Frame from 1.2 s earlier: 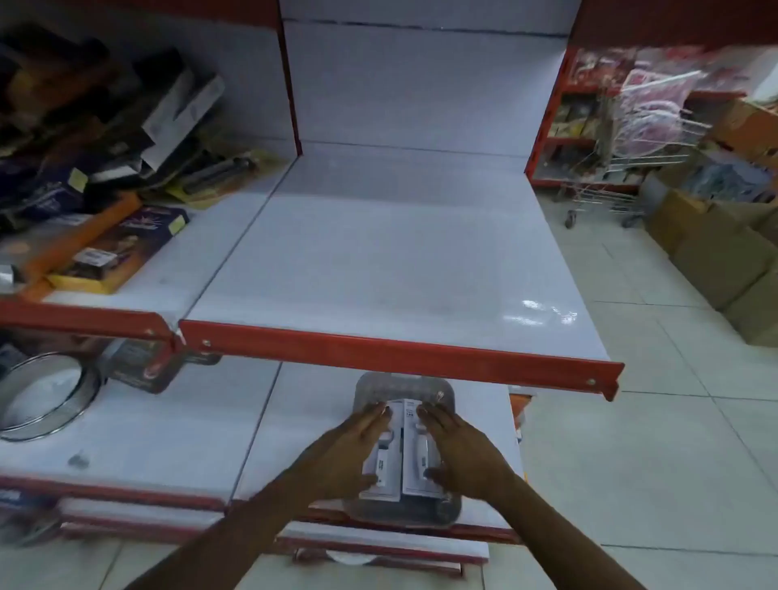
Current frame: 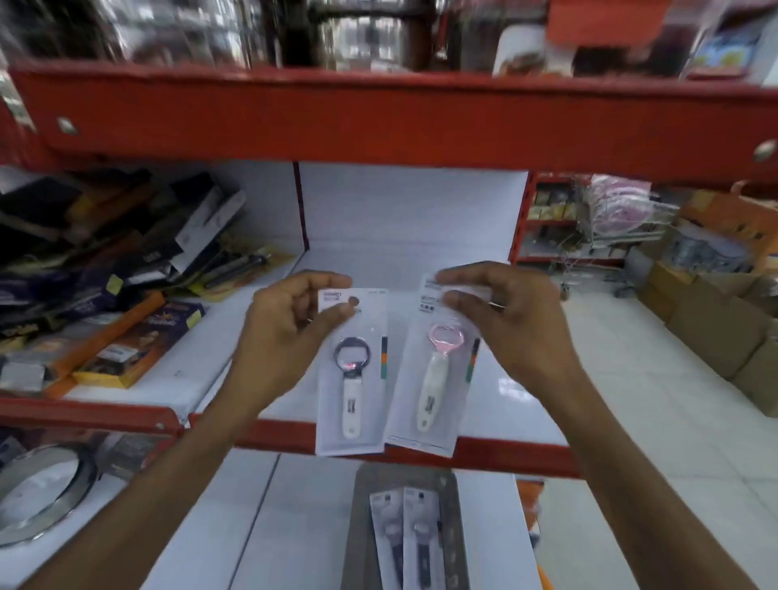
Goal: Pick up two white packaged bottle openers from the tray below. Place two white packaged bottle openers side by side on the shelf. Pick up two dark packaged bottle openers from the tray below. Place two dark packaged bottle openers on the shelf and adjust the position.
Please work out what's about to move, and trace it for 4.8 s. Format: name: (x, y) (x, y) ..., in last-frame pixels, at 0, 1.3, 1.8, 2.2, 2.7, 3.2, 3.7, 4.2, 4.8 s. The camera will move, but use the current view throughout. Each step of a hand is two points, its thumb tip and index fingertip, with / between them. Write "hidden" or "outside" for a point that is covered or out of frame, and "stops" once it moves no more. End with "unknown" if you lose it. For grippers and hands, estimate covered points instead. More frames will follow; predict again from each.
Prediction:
white packaged bottle opener: (351, 371) (390, 386) stops
white packaged bottle opener: (435, 367) (414, 384) stops
dark packaged bottle opener: (388, 538) (388, 540) (393, 551) (389, 545) (403, 454) (459, 369) (459, 382) (467, 393) (467, 393)
dark packaged bottle opener: (422, 538) (418, 539) (419, 544) (424, 546) (489, 459) (533, 368) (530, 392) (530, 403) (534, 407)
left hand: (351, 307)/(351, 282) (385, 538)/(388, 517) (397, 579)/(404, 480) (392, 538)/(396, 495) (396, 399)/(380, 372) (453, 321)/(440, 305) (464, 395)/(466, 346) (471, 418)/(474, 364) (432, 403)/(431, 338)
right hand: (448, 294)/(437, 280) (439, 534)/(430, 511) (411, 568)/(404, 477) (427, 525)/(421, 510) (511, 395)/(505, 377) (521, 309)/(506, 305) (511, 373)/(506, 351) (508, 389)/(503, 364) (485, 387)/(484, 352)

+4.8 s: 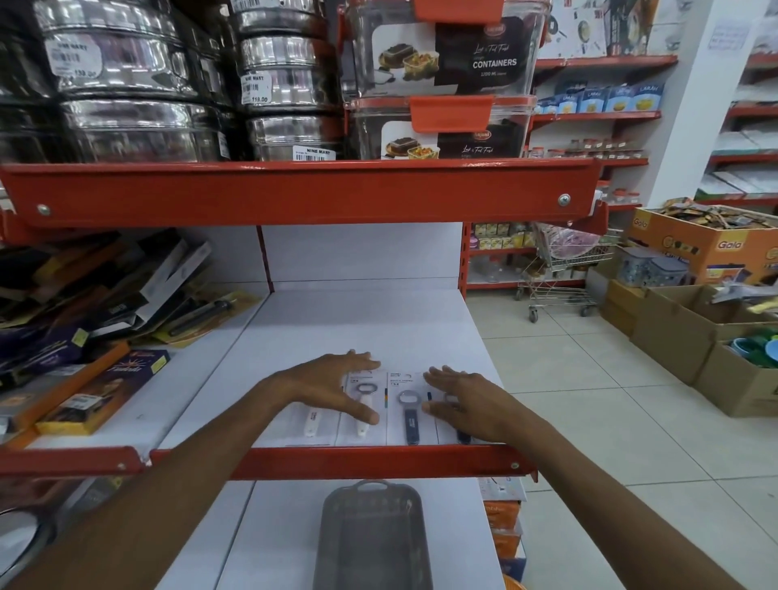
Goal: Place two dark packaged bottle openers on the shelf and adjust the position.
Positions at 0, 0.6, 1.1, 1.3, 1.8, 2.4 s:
white packaged bottle opener: (316, 411) (300, 422) (295, 423) (301, 415) (298, 420) (292, 424)
left hand: (377, 421)/(379, 364) (364, 442)/(371, 383) (359, 437)/(363, 374) (321, 429)/(332, 371) (317, 434)/(330, 382) (311, 437)/(322, 382)
right hand: (424, 403)/(426, 372) (411, 415)/(412, 387) stops

